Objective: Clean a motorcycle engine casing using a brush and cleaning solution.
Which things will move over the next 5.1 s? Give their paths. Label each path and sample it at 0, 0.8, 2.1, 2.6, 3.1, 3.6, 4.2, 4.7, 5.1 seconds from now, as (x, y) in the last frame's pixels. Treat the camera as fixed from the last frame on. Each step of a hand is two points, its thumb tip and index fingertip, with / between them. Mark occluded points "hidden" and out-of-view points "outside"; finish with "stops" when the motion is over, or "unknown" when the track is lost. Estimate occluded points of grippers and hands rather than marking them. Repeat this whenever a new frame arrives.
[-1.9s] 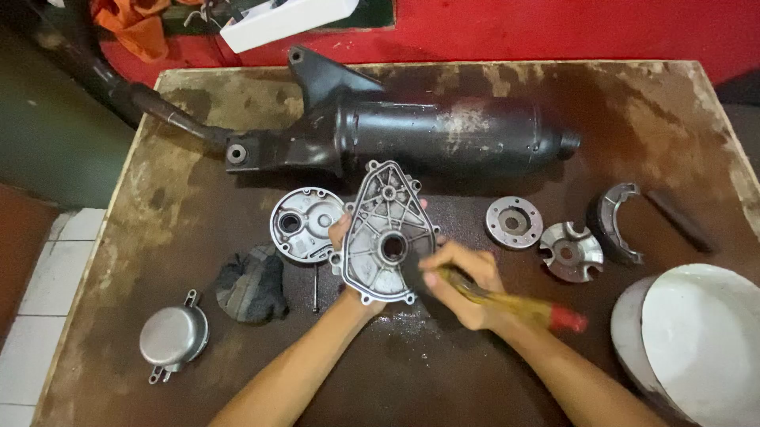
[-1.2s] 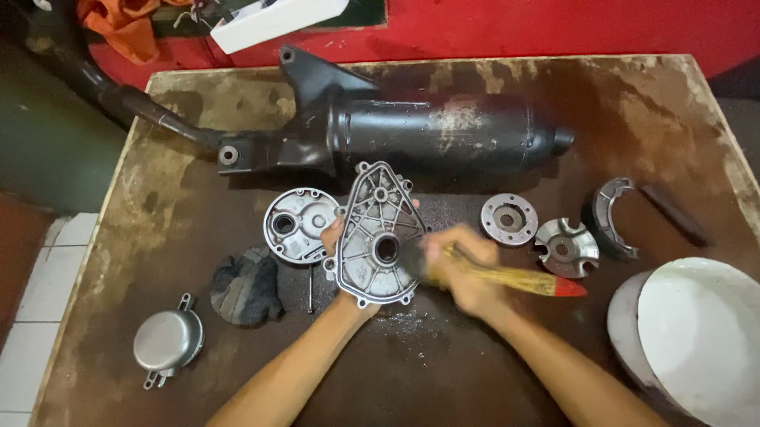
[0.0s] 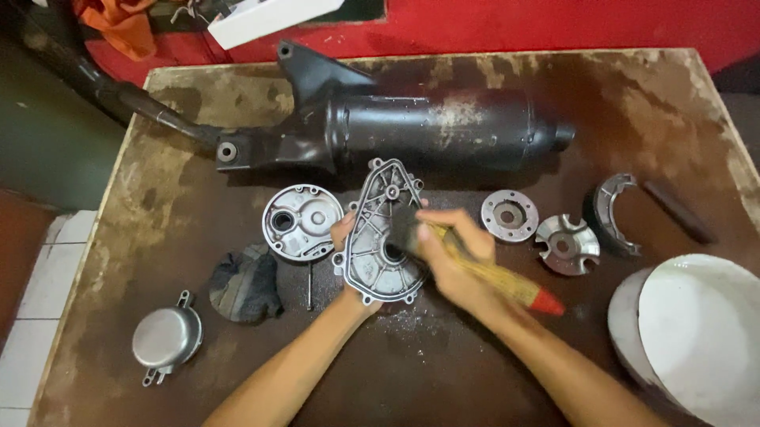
silver engine casing cover: (385, 234) (396, 239) (397, 242) (391, 237) (391, 243) (369, 231) (366, 228) (376, 232) (391, 237)
yellow brush with red tip: (477, 268) (483, 262) (478, 269) (484, 274) (489, 268) (483, 280) (489, 265) (471, 303) (474, 261)
left hand: (362, 213)/(408, 197) (365, 219)/(407, 213) (367, 210)/(420, 201) (359, 210)/(400, 202) (353, 215)/(390, 210) (319, 209)/(375, 178) (317, 216)/(373, 172) (333, 215)/(394, 188) (360, 225)/(401, 220)
right hand: (417, 242)/(416, 233) (429, 236)/(426, 226) (425, 235)/(432, 221) (431, 236)/(435, 223) (437, 222)/(439, 214) (423, 243)/(423, 238) (431, 238)/(430, 233) (411, 264)/(412, 257) (414, 238)/(414, 222)

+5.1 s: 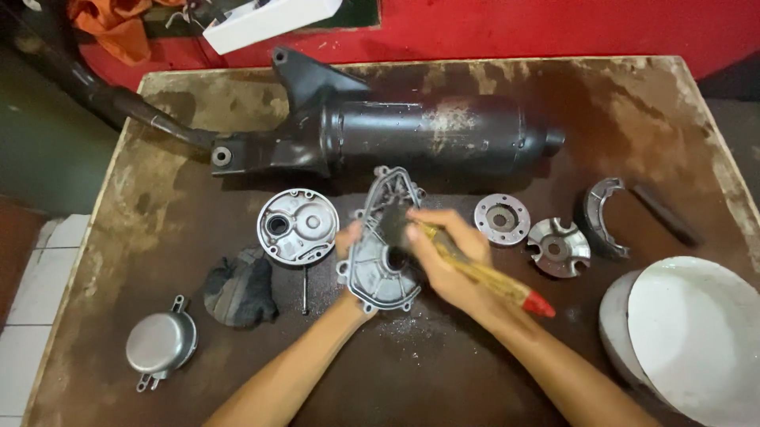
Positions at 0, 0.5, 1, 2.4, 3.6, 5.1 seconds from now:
silver engine casing cover: (385, 243) (388, 256) (398, 255) (390, 247) stops
yellow brush with red tip: (467, 266) (457, 294) (479, 240) (460, 266) (485, 250) (473, 259)
left hand: (354, 231)/(395, 226) (359, 230)/(395, 229) (342, 256)/(373, 255) (359, 226)/(407, 214) stops
right hand: (408, 243)/(407, 227) (394, 267)/(390, 245) (418, 215)/(424, 194) (396, 249)/(392, 233) (417, 230)/(421, 222) (406, 233)/(409, 222)

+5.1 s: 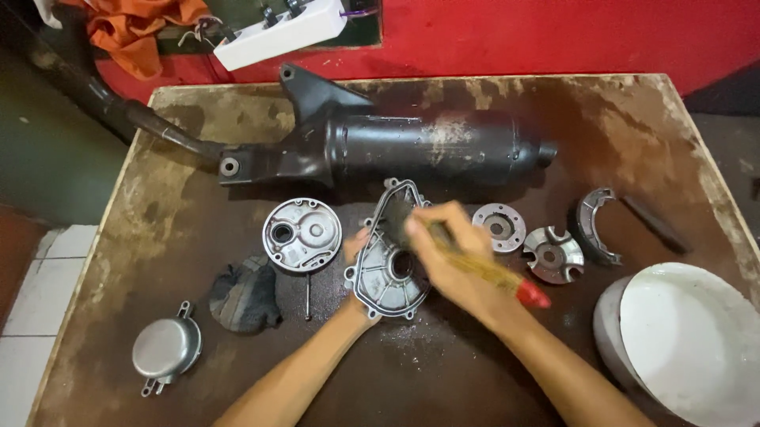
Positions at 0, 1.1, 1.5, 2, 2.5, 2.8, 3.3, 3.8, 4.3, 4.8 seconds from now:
silver engine casing cover: (393, 253) (394, 247) (387, 251) (374, 239) (374, 237) (378, 237) (362, 242) (416, 245) (413, 249) (418, 258)
yellow brush with red tip: (469, 262) (482, 259) (479, 280) (480, 278) (483, 278) (478, 300) (497, 351) (504, 272) (487, 251) (478, 247)
left hand: (364, 228)/(404, 224) (372, 221)/(413, 214) (363, 223)/(412, 211) (336, 216)/(394, 197) (324, 212)/(394, 199) (327, 214)/(408, 205) (365, 269)/(366, 197) (386, 231)/(400, 216) (364, 220)/(418, 207) (364, 223)/(418, 212)
right hand: (404, 236)/(407, 226) (425, 239)/(429, 234) (430, 251)/(433, 244) (425, 252)/(428, 252) (421, 253)/(425, 255) (409, 292)/(412, 291) (424, 313)/(423, 299) (442, 241)/(445, 233) (425, 233)/(426, 221) (416, 232)/(415, 214)

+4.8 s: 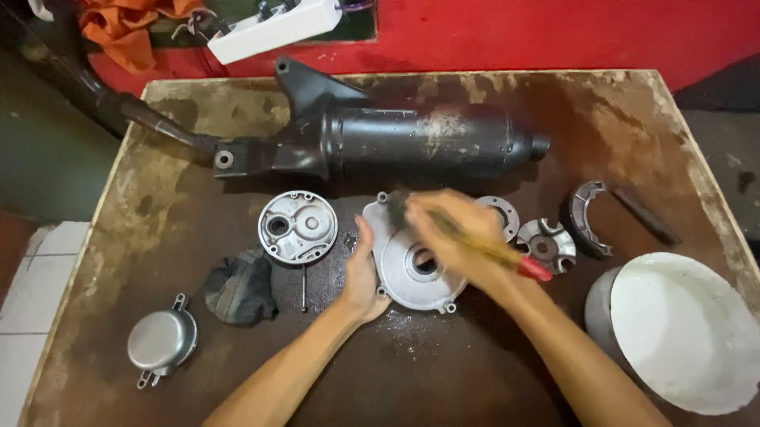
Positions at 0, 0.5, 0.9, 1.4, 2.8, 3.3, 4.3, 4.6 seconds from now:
silver engine casing cover: (411, 251) (406, 237) (395, 243) (393, 231) (332, 232) (379, 228) (374, 228) (373, 229)
yellow brush with red tip: (470, 240) (444, 285) (476, 251) (469, 290) (571, 264) (482, 243) (453, 302) (464, 292)
left hand: (357, 217)/(411, 206) (344, 214)/(386, 186) (332, 213)/(366, 182) (325, 211)/(358, 177) (259, 219)/(296, 185) (311, 210)/(346, 178) (307, 217)/(340, 184) (306, 219)/(340, 184)
right hand: (409, 225)/(408, 207) (396, 269)/(387, 250) (415, 234)/(410, 218) (420, 272)/(415, 256) (468, 232)/(469, 223) (413, 229)/(412, 222) (413, 257)/(412, 252) (420, 257)/(417, 248)

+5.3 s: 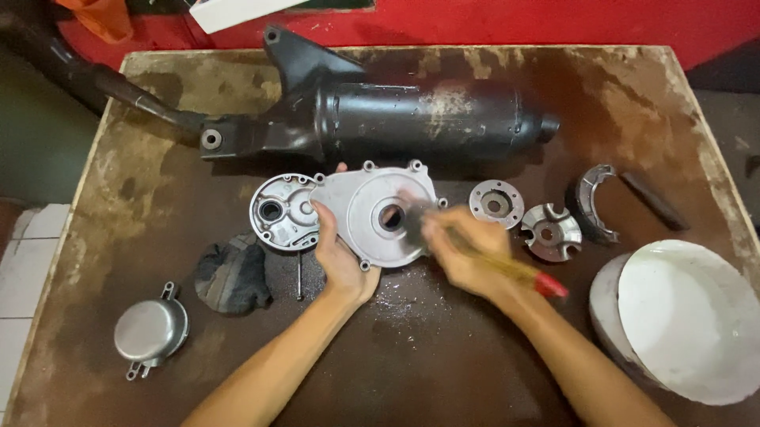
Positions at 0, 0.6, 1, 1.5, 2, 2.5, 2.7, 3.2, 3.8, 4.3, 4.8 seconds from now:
silver engine casing cover: (380, 213) (385, 217) (383, 219) (389, 221) (394, 224) (390, 228) (393, 228) (404, 230) (408, 240) (397, 229) (385, 224)
yellow brush with red tip: (484, 255) (486, 259) (478, 255) (481, 237) (448, 285) (456, 257) (460, 259) (438, 287) (447, 262) (440, 291) (452, 275)
left hand: (307, 203)/(343, 168) (313, 205)/(351, 170) (316, 207)/(352, 171) (324, 205)/(360, 172) (328, 208)/(368, 176) (333, 208)/(371, 177) (336, 208)/(374, 176) (342, 210)/(383, 181) (358, 214)/(405, 190) (333, 206)/(378, 176) (321, 203)/(359, 171)
right hand: (423, 234)/(421, 229) (421, 240)/(413, 230) (432, 216)/(426, 212) (417, 226)/(416, 215) (398, 252)/(395, 237) (414, 224)/(415, 216) (406, 231)/(417, 223) (395, 244)/(403, 236) (394, 242)/(408, 222) (404, 241)/(412, 229) (418, 226)/(426, 220)

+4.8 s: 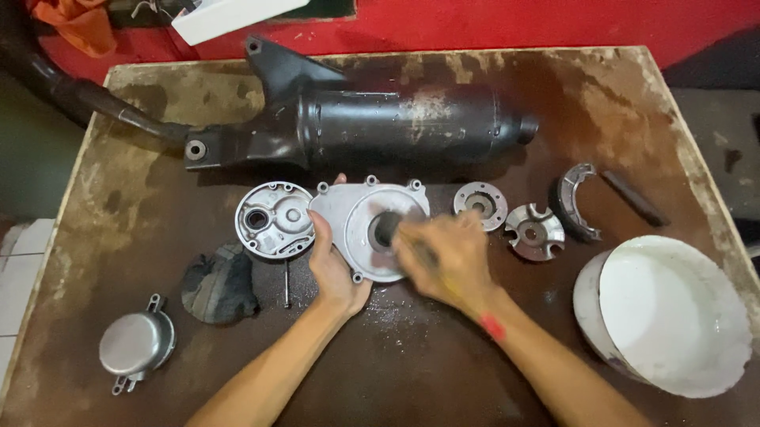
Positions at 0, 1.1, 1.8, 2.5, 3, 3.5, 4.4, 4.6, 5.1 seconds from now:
silver engine casing cover: (373, 227) (362, 217) (360, 219) (367, 220) (379, 227) (387, 231) (386, 232) (381, 229) (378, 228)
yellow brush with red tip: (439, 275) (460, 260) (458, 277) (457, 259) (446, 265) (431, 288) (430, 315) (440, 278) (445, 275)
left hand: (308, 208)/(346, 176) (292, 211)/(327, 174) (288, 213)/(321, 176) (298, 212)/(335, 175) (316, 210)/(356, 177) (327, 213)/(366, 184) (322, 211)/(365, 182) (315, 211)/(359, 181) (311, 213)/(349, 180)
right hand: (405, 228)/(412, 222) (416, 223)/(423, 220) (401, 248)/(406, 244) (398, 240)/(401, 229) (388, 251)/(392, 236) (378, 257)/(380, 240) (381, 274)/(379, 264) (398, 239)/(401, 228) (393, 252)/(394, 243)

